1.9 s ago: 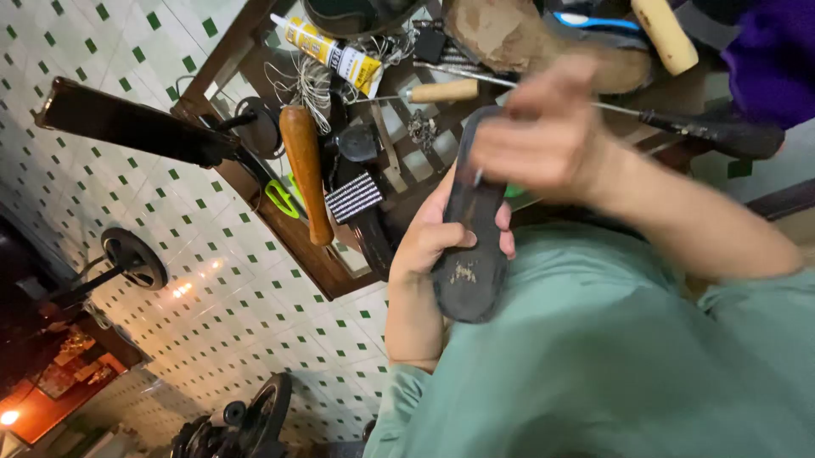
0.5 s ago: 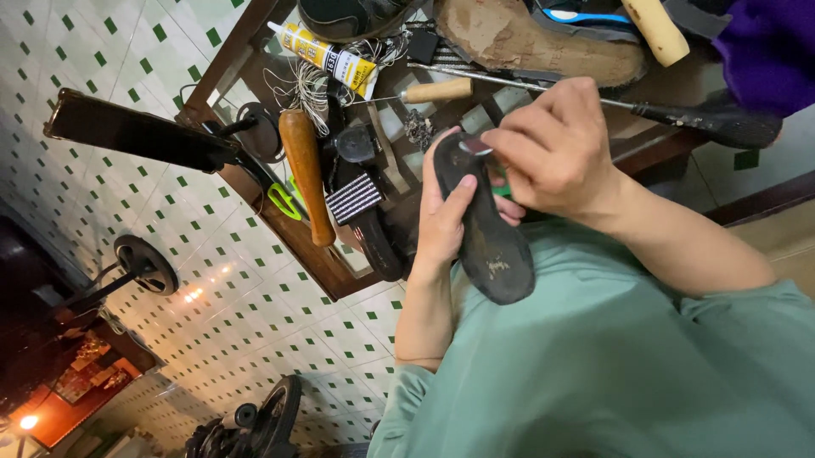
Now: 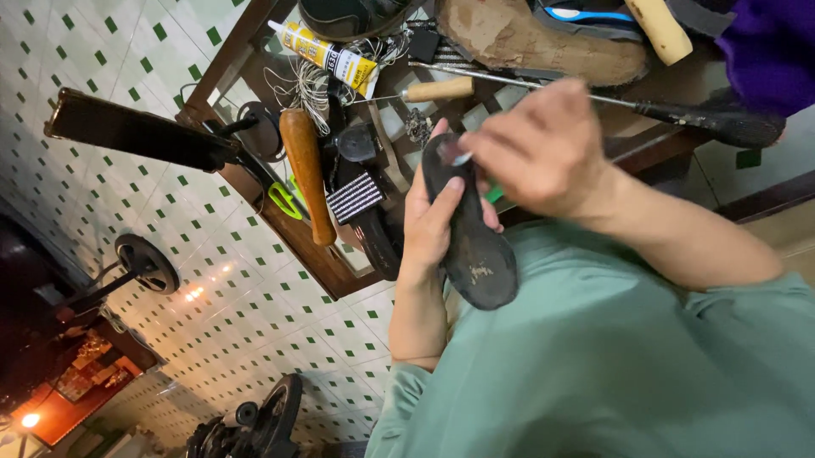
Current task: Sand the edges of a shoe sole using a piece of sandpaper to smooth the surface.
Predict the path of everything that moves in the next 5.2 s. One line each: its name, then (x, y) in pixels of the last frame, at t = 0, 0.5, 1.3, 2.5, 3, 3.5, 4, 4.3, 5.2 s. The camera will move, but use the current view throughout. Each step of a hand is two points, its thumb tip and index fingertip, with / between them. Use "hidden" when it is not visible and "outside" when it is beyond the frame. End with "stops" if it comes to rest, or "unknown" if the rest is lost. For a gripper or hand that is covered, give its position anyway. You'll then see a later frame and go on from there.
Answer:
black shoe sole: (469, 225) (463, 242) (469, 242) (470, 247) (443, 207) (442, 171) (464, 176) (470, 197) (457, 160)
small piece of reddish-brown sandpaper: (455, 153) (483, 158) (506, 116) (472, 133) (529, 190) (525, 216) (556, 219) (565, 226) (540, 185)
left hand: (459, 180)/(438, 126) (458, 216)/(462, 134) (435, 164)/(503, 191) (401, 197)/(473, 144) (407, 157)/(400, 120) (459, 167)/(424, 147) (406, 155)/(420, 122) (352, 153)/(356, 148) (341, 180)/(349, 165)
right hand: (464, 171)/(472, 136) (508, 151)/(489, 144) (475, 163)/(486, 170) (458, 125)/(477, 117) (520, 173)/(506, 177) (504, 204)/(512, 202) (534, 206)/(531, 207) (542, 219)/(542, 225) (542, 178)/(537, 169)

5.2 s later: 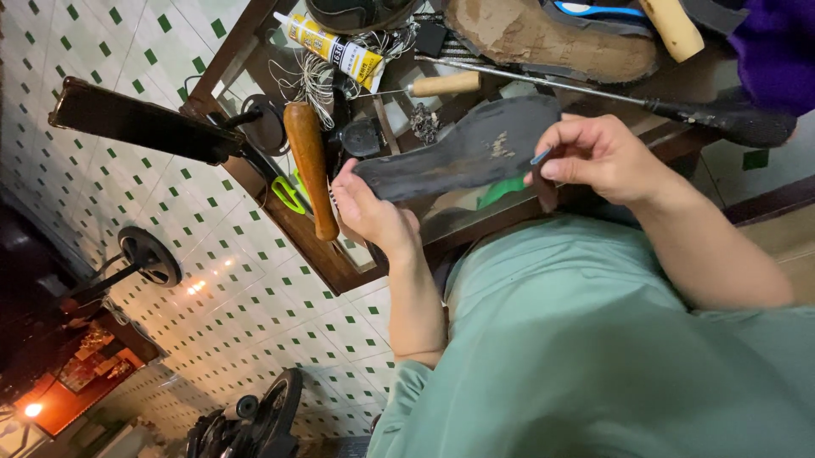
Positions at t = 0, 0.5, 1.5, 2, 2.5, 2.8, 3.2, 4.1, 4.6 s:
black shoe sole: (461, 155) (481, 220) (493, 232) (492, 230) (494, 212) (514, 201) stops
small piece of reddish-brown sandpaper: (545, 182) (548, 199) (541, 208) (529, 211) (532, 194) (550, 173) stops
left hand: (343, 174)/(351, 158) (478, 196)/(486, 176) (484, 170)/(476, 185) (469, 145)/(467, 173) (402, 166)/(425, 180) (441, 367)/(437, 366) (432, 448)/(445, 401) (401, 457)/(432, 427) (426, 453)/(458, 421)
right hand: (546, 175)/(542, 166) (530, 197)/(528, 192) (524, 211)/(529, 209) (518, 222)/(521, 219) (523, 190)/(516, 192) (541, 163)/(534, 159) stops

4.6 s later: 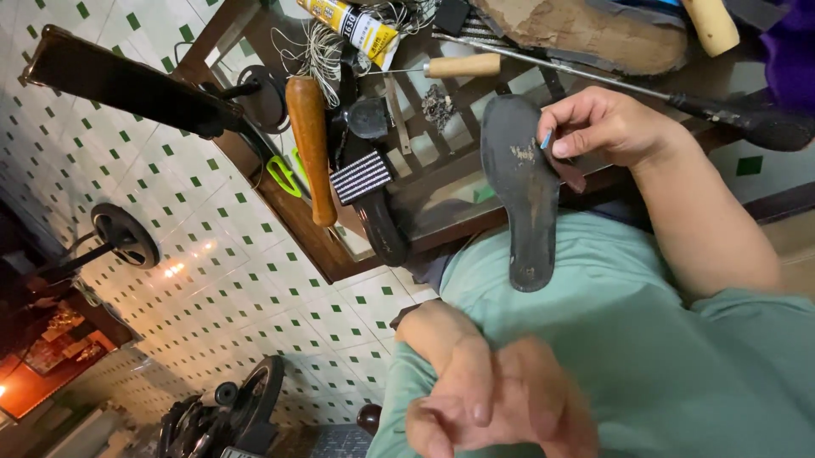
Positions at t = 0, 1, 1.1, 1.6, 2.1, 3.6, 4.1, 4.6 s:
black shoe sole: (526, 191) (528, 190) (528, 188) (510, 213) (486, 230) (479, 228) (492, 214) (485, 216)
small piece of reddish-brown sandpaper: (564, 165) (566, 165) (568, 164) (545, 188) (548, 129) (512, 191) (514, 180) (532, 163)
left hand: (440, 446)/(477, 414) (434, 423)/(491, 382) (419, 416)/(441, 368) (510, 220)/(507, 175) (465, 192)/(538, 204) (440, 185)/(534, 179) (429, 176)/(545, 223) (443, 174)/(538, 192)
right hand: (556, 155)/(548, 150) (559, 153)/(551, 150) (561, 153)/(551, 150) (535, 180)/(527, 180) (516, 170)/(531, 161) (499, 275)/(479, 211) (477, 254)/(476, 241) (498, 223)/(496, 219)

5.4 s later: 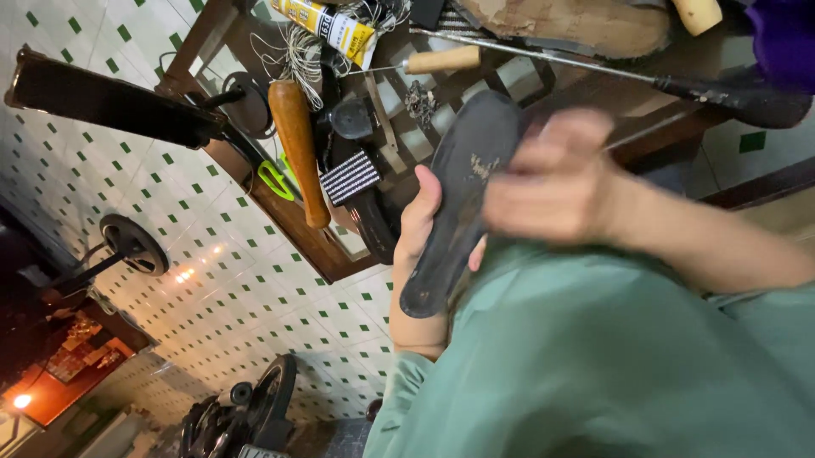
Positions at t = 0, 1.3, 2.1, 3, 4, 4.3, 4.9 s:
black shoe sole: (461, 204) (465, 160) (467, 158) (474, 157) (476, 161) (444, 152) (422, 147)
small piece of reddish-brown sandpaper: (532, 132) (510, 188) (508, 154) hidden hidden (552, 115) (507, 65)
left hand: (422, 171)/(491, 192) (478, 197)/(492, 161) (479, 198)/(472, 189) (480, 189)/(478, 182) (477, 199)/(481, 192) (457, 183)/(459, 168) (480, 179)/(467, 173)
right hand: (490, 207)/(497, 209) (493, 201)/(496, 158) (515, 150)/(501, 144) (486, 232)/(481, 238) (526, 146)/(517, 151) (549, 105)/(541, 109) (506, 68)/(501, 68)

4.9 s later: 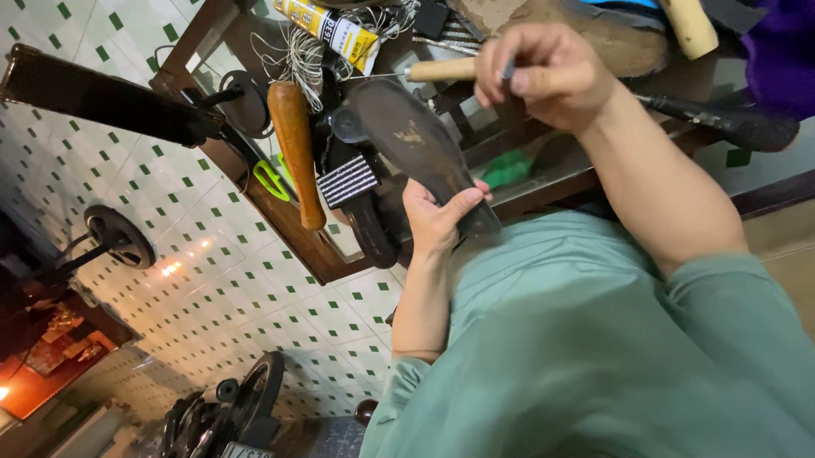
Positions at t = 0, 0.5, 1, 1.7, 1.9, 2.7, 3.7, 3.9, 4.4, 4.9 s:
black shoe sole: (423, 155) (401, 164) (403, 163) (393, 169) (391, 171) (396, 160) (433, 171) (432, 163) (441, 163) (447, 162)
small piece of reddish-brown sandpaper: (512, 81) (485, 124) (476, 114) (459, 111) (461, 112) (451, 104) (468, 191) (476, 187) (472, 194) (475, 218)
left hand: (480, 190)/(467, 183) (433, 178)/(433, 179) (469, 191)/(438, 172) (446, 182)/(423, 172) (433, 176)/(419, 176) (397, 200)/(449, 190) (415, 211)/(453, 199) (415, 208)/(454, 199) (417, 214)/(456, 209) (427, 215)/(461, 206)
right hand: (512, 85)/(506, 84) (472, 117)/(469, 121) (457, 109)/(413, 84) (469, 125)/(448, 128) (464, 118)/(437, 122) (464, 118)/(443, 97) (476, 207)/(465, 197) (482, 200)/(466, 185) (481, 202)/(469, 186) (469, 242)/(469, 225)

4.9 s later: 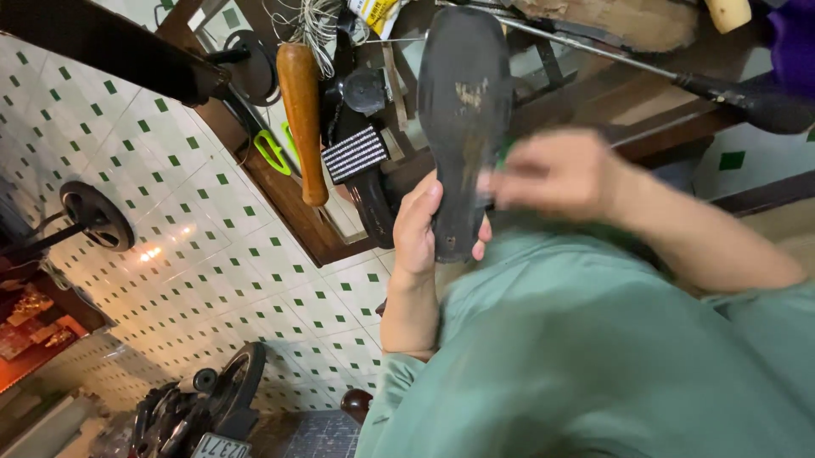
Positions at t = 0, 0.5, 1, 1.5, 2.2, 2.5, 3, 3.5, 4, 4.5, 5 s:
black shoe sole: (463, 132) (469, 130) (479, 132) (478, 133) (490, 136) (490, 154) (467, 189) (464, 199) (468, 202) stops
small piece of reddish-brown sandpaper: (490, 191) (476, 193) (468, 198) (461, 191) (487, 155) (501, 133) (489, 169) (469, 202) (466, 196) (468, 170) (463, 164)
left hand: (440, 186)/(475, 180) (420, 179)/(480, 182) (413, 180)/(485, 169) (408, 183)/(487, 173) (420, 191)/(478, 136) (483, 220)/(501, 160) (478, 209)/(493, 165) (417, 169)/(499, 173) (425, 165)/(502, 177) (428, 175)/(504, 196) (417, 178)/(503, 182)
right hand: (482, 215)/(483, 198) (484, 203)/(466, 185) (469, 239)/(460, 193) (460, 197)/(462, 180) (479, 143)/(526, 163) (515, 143)/(497, 124) (505, 167)/(487, 160) (467, 237)/(471, 207) (471, 252)/(467, 186) (482, 175)/(472, 158) (465, 170)/(464, 156)

